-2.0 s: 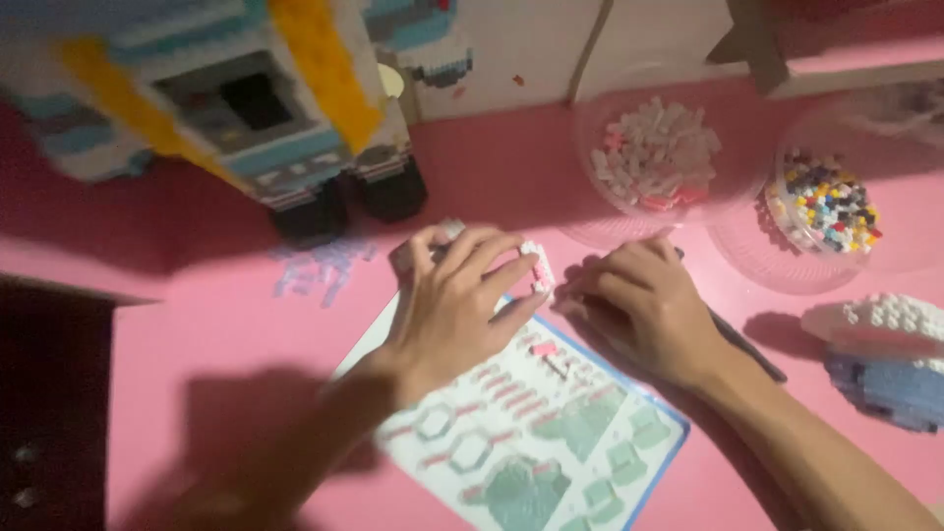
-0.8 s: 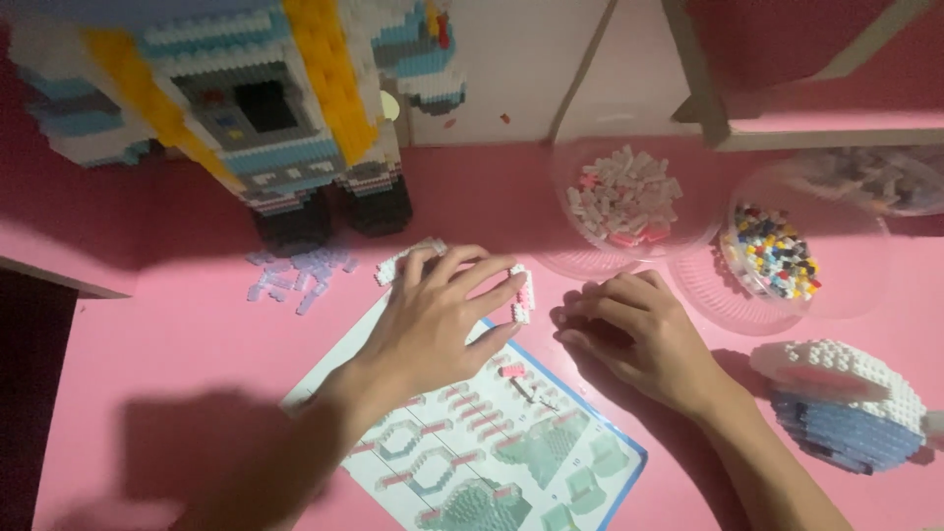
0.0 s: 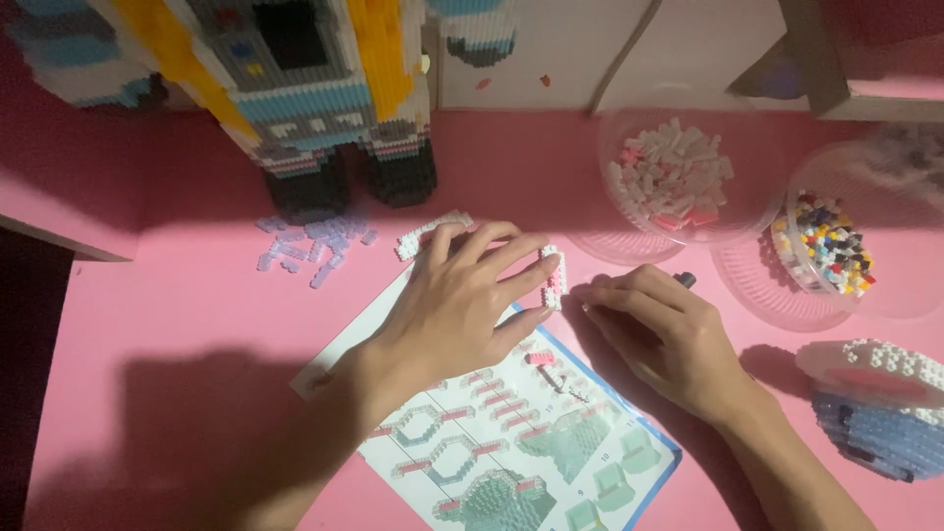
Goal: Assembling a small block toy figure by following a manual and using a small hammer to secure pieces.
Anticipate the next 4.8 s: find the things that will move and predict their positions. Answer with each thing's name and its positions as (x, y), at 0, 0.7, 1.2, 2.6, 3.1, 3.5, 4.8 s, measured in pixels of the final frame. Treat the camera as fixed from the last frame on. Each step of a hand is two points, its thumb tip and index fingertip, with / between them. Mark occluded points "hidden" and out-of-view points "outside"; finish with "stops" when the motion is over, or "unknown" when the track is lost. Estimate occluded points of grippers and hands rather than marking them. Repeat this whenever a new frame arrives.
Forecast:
small black hammer: (687, 282) (687, 282) (687, 282) (687, 282) (687, 282) (687, 282) (691, 338)
short white and pink block assembly: (553, 277) (555, 288) (553, 294) stops
left hand: (551, 312)/(550, 266) (554, 321)/(554, 274) (553, 324)/(550, 289) (554, 327)/(549, 288) (555, 324)/(547, 289) stops
right hand: (591, 313)/(584, 294) (585, 337)/(586, 302) (579, 325)/(575, 312) (575, 322)/(568, 313) (573, 326)/(566, 310) (569, 328)/(550, 305) (656, 329)/(666, 326)

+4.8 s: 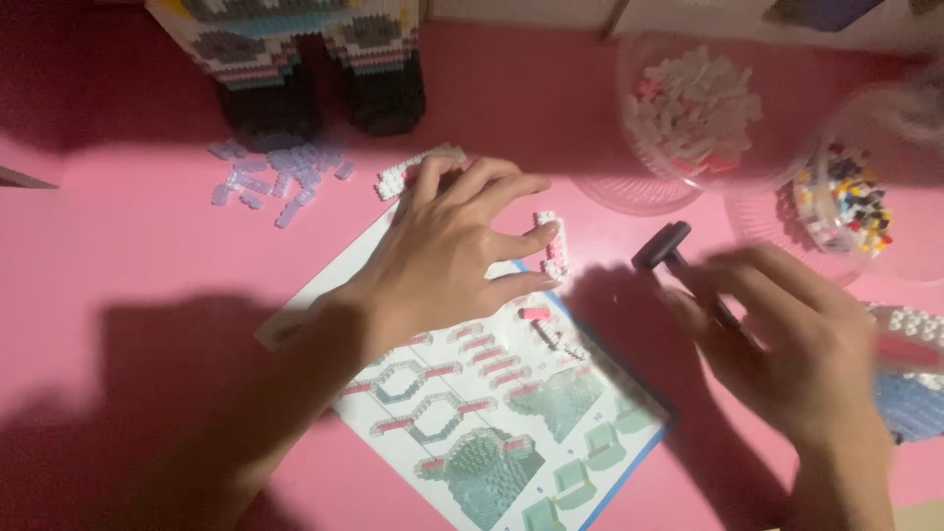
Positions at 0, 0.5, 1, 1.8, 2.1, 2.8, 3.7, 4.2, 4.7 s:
small black hammer: (705, 295) (710, 299) (636, 325) (664, 322) (653, 325) (645, 322) (715, 282) (666, 242) (666, 242)
short white and pink block assembly: (553, 246) (550, 245) (546, 246) (546, 242) (546, 243) (542, 244) (538, 239) (540, 251) (544, 222)
left hand: (549, 283)/(550, 246) (549, 280)/(547, 247) (552, 284)/(548, 241) (553, 284)/(550, 239) (553, 286)/(547, 240) (547, 285)/(546, 240) (552, 271)/(539, 238) (555, 253)/(535, 231) (419, 213)/(383, 167)
right hand: (671, 284)/(681, 281) (751, 366)/(761, 345) (679, 391)/(667, 389) (659, 373)/(685, 405) (630, 380)/(661, 380) (625, 376)/(648, 378) (764, 350)/(772, 347) (612, 300)/(629, 282) (558, 239)/(572, 221)

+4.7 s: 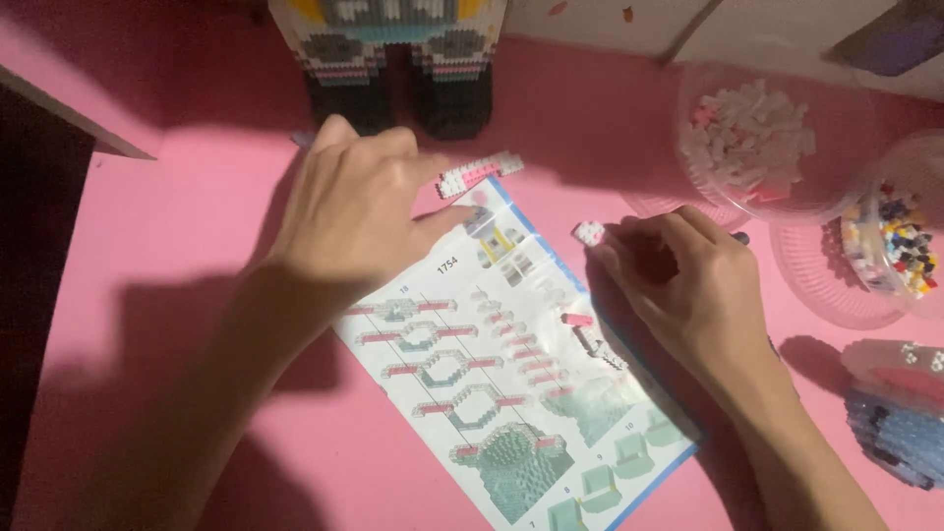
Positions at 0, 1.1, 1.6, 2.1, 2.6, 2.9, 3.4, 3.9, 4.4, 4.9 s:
short white and pink block assembly: (594, 233) (615, 232) (610, 227) (610, 227) (610, 227) (610, 227) (611, 224) (601, 236) (543, 260) (544, 265)
long white and pink block assembly: (479, 174) (527, 254) (534, 264) (530, 267) (533, 270) (535, 273) (535, 275) (542, 279) (516, 287) (515, 288)
small pink brick: (577, 319) (577, 319) (577, 319) (582, 321) (592, 343) stops
left hand: (476, 213)/(444, 168) (506, 282)/(488, 261) (506, 281)/(498, 250) (508, 283)/(497, 255) (509, 285)/(492, 263) (505, 286)/(499, 259) (503, 291)/(498, 265) (505, 299)/(509, 256) (508, 292)/(506, 267) (511, 302)/(507, 265)
right hand: (603, 251)/(619, 236) (613, 246)/(630, 228) (618, 251)/(637, 230) (613, 301)/(579, 300) (607, 332)/(582, 330) (599, 259)/(619, 248) (614, 255)/(631, 226) (619, 261)/(631, 237) (548, 290)/(554, 257) (551, 292)/(551, 258)

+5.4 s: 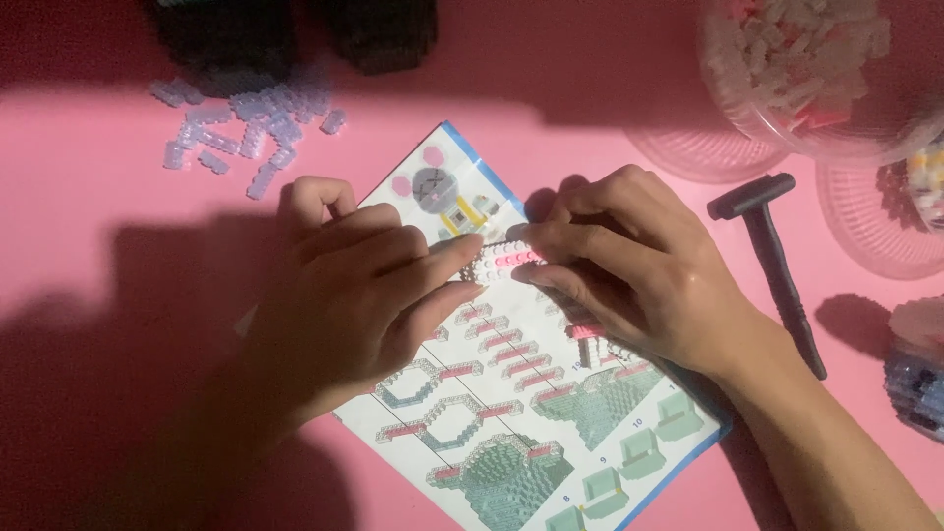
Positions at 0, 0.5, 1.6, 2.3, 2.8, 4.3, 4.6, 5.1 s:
short white and pink block assembly: (518, 258) (531, 254) (611, 186) (611, 183) (604, 187) (624, 168) stops
long white and pink block assembly: (490, 268) (500, 271) (527, 259) (528, 258) (529, 257) (520, 249) stops
left hand: (481, 287)/(478, 245) (483, 285)/(472, 255) (479, 276)/(472, 250) (486, 260)/(460, 268) (484, 264)/(466, 261) (479, 266)/(464, 247) (478, 263)/(465, 250) (480, 258)/(462, 254)
right hand: (534, 284)/(533, 234) (544, 283)/(535, 224) (607, 221)/(618, 159) (616, 224)/(620, 163) (608, 230)/(626, 173) (630, 211)/(643, 162) stops

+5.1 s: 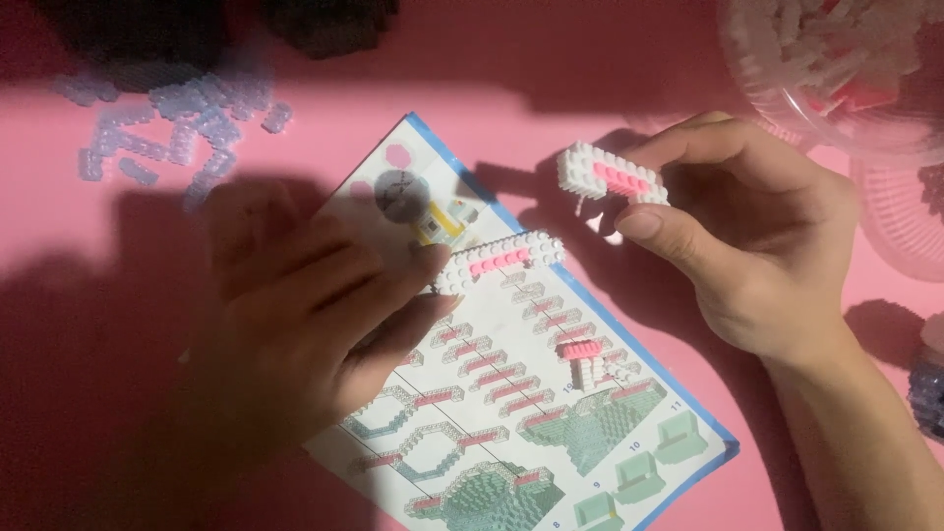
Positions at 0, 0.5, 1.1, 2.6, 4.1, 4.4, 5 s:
short white and pink block assembly: (614, 176) (607, 181) (614, 170) (623, 157) stops
long white and pink block assembly: (499, 261) (498, 262) (497, 271) (473, 236) stops
instruction sheet: (468, 366) (468, 366) (468, 366) (468, 380) (469, 390) stops
left hand: (450, 276)/(427, 274) (451, 289)/(433, 263) (421, 283)/(429, 285) (616, 467)/(651, 391) (627, 445)/(577, 380) (617, 435)/(567, 361) (610, 419)/(560, 350)
right hand: (620, 221)/(638, 162) (608, 224)/(626, 162) (622, 217)/(639, 154) (630, 200)/(636, 158) (640, 198)/(638, 157) stops

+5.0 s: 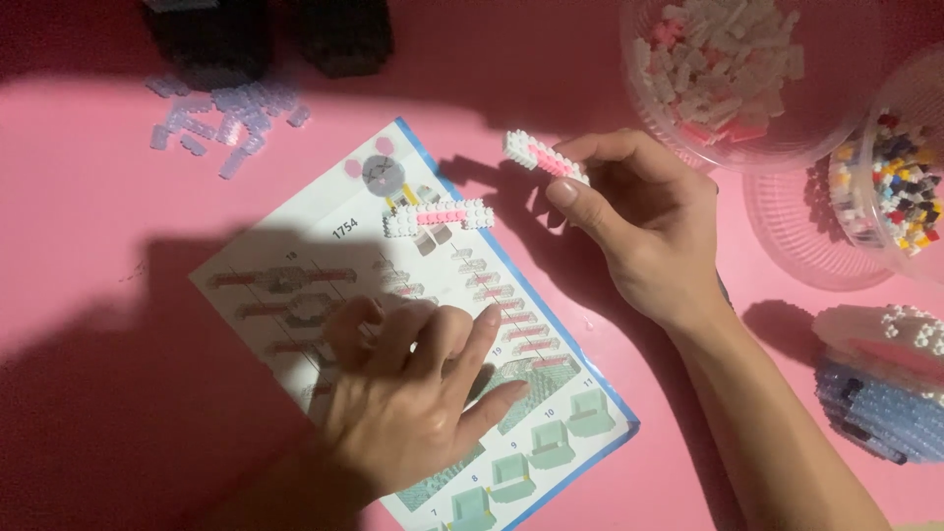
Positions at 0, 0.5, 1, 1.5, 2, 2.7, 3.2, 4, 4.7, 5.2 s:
short white and pink block assembly: (546, 158) (562, 143) (628, 155) (587, 175) (588, 166) (484, 204) (438, 220) (439, 208) stops
left hand: (530, 377)/(493, 310) (526, 368)/(493, 311) (524, 361)/(494, 312) (521, 358)/(495, 312) (523, 360)/(493, 311) (421, 292)/(394, 210) (429, 234)/(410, 208) (424, 234)/(400, 205) (424, 229)/(400, 210) (404, 220)/(400, 222)
right hand: (553, 188)/(558, 161) (575, 174)/(572, 162) (634, 169)/(603, 194) (512, 227)/(524, 184) (563, 183)/(568, 195) (480, 219)/(466, 184) (440, 249)/(434, 189) (451, 232)/(454, 191) stops

